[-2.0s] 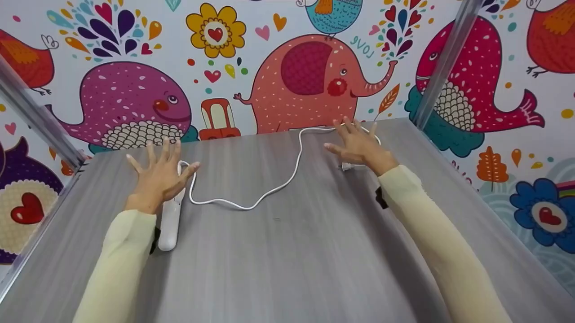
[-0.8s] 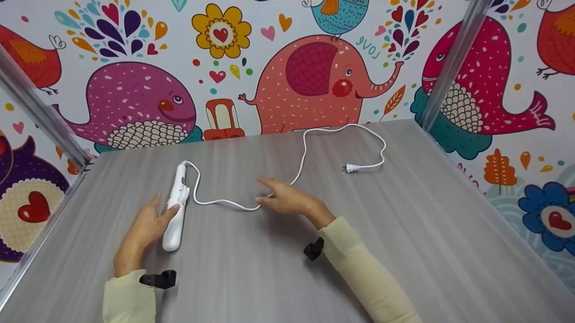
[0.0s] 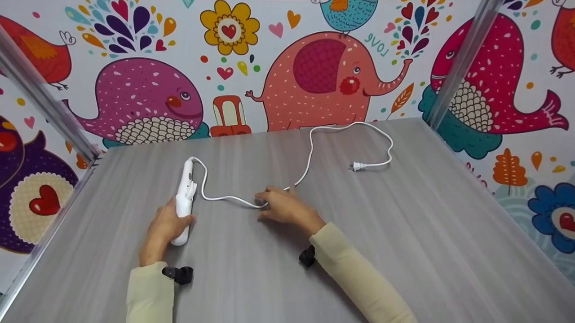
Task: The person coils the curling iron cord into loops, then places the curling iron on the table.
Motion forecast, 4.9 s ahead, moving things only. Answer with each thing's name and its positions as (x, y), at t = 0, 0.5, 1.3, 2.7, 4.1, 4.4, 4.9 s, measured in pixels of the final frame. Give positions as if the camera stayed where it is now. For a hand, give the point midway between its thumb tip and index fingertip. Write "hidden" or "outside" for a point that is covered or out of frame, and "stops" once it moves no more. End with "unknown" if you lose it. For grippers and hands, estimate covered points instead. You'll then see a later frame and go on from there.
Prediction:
white curling iron with cord: (184, 201) (191, 198) (213, 188) (238, 173) (256, 193) (266, 203) (269, 202)
left hand: (184, 211) (190, 212) (206, 205) (233, 190) (239, 206) (249, 216) (257, 216)
right hand: (256, 212) (278, 223) (309, 209) (292, 163) (294, 194) (304, 187) (301, 182)

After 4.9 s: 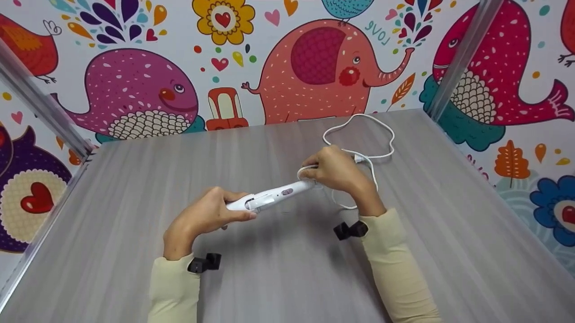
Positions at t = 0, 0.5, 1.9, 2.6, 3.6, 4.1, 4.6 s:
white curling iron with cord: (268, 198) (257, 179) (269, 195) (268, 198) (250, 170) (253, 170) (256, 170)
left hand: (255, 212) (245, 193) (250, 210) (255, 213) (239, 190) (242, 185) (246, 184)
right hand: (300, 177) (293, 161) (311, 174) (303, 171) (292, 184) (293, 186) (301, 176)

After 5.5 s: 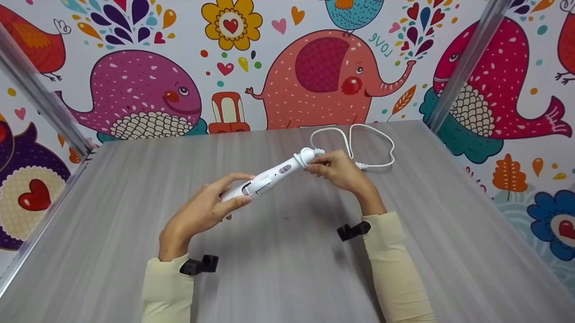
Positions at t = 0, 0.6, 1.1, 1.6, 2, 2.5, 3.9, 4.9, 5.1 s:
white curling iron with cord: (264, 180) (272, 199) (278, 207) (275, 195) (274, 187) (267, 171) (275, 191) (282, 203) (277, 190)
left hand: (253, 193) (258, 211) (266, 220) (264, 209) (262, 200) (253, 187) (260, 202) (263, 219) (261, 207)
right hand: (306, 173) (314, 178) (308, 185) (299, 177) (300, 173) (307, 166) (322, 181) (311, 180) (308, 173)

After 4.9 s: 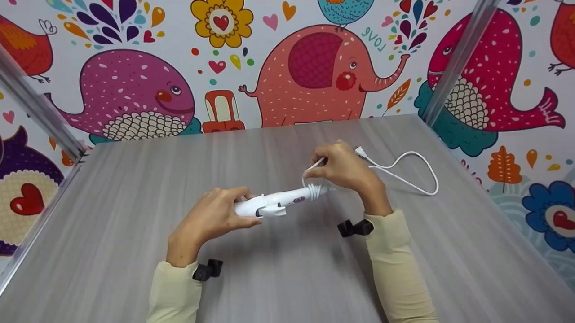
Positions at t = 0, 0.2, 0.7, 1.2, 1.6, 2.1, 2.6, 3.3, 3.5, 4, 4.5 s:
white curling iron with cord: (277, 201) (272, 188) (258, 167) (244, 156) (244, 159) (265, 175) (272, 197) (276, 197) (266, 184) (256, 161) (255, 161)
left hand: (258, 218) (256, 206) (244, 187) (235, 177) (234, 179) (249, 197) (254, 215) (261, 213) (252, 202) (245, 181) (243, 180)
right hand: (306, 178) (302, 171) (297, 164) (293, 170) (292, 171) (302, 167) (307, 175) (301, 177) (298, 170) stops

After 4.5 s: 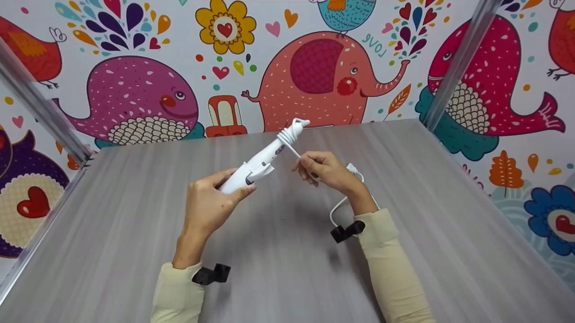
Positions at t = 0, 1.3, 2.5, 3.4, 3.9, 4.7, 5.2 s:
white curling iron with cord: (257, 164) (283, 210) (262, 167) (262, 166) (271, 174) (274, 194) (278, 204)
left hand: (245, 183) (265, 223) (250, 184) (248, 184) (257, 193) (253, 210) (258, 218)
right hand: (296, 170) (305, 193) (291, 168) (291, 170) (295, 179) (298, 169) (301, 170)

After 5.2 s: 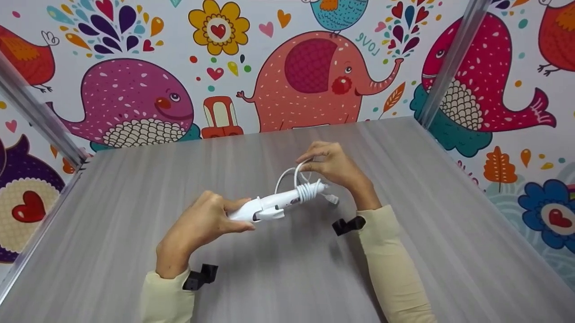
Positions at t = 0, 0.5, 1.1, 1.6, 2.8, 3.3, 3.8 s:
white curling iron with cord: (274, 204) (263, 194) (253, 177) (246, 161) (265, 185) (263, 194) (272, 210)
left hand: (254, 218) (250, 210) (242, 196) (233, 182) (246, 203) (242, 210) (252, 224)
right hand: (297, 169) (283, 171) (275, 168) (280, 162) (294, 177) (300, 178) (298, 178)

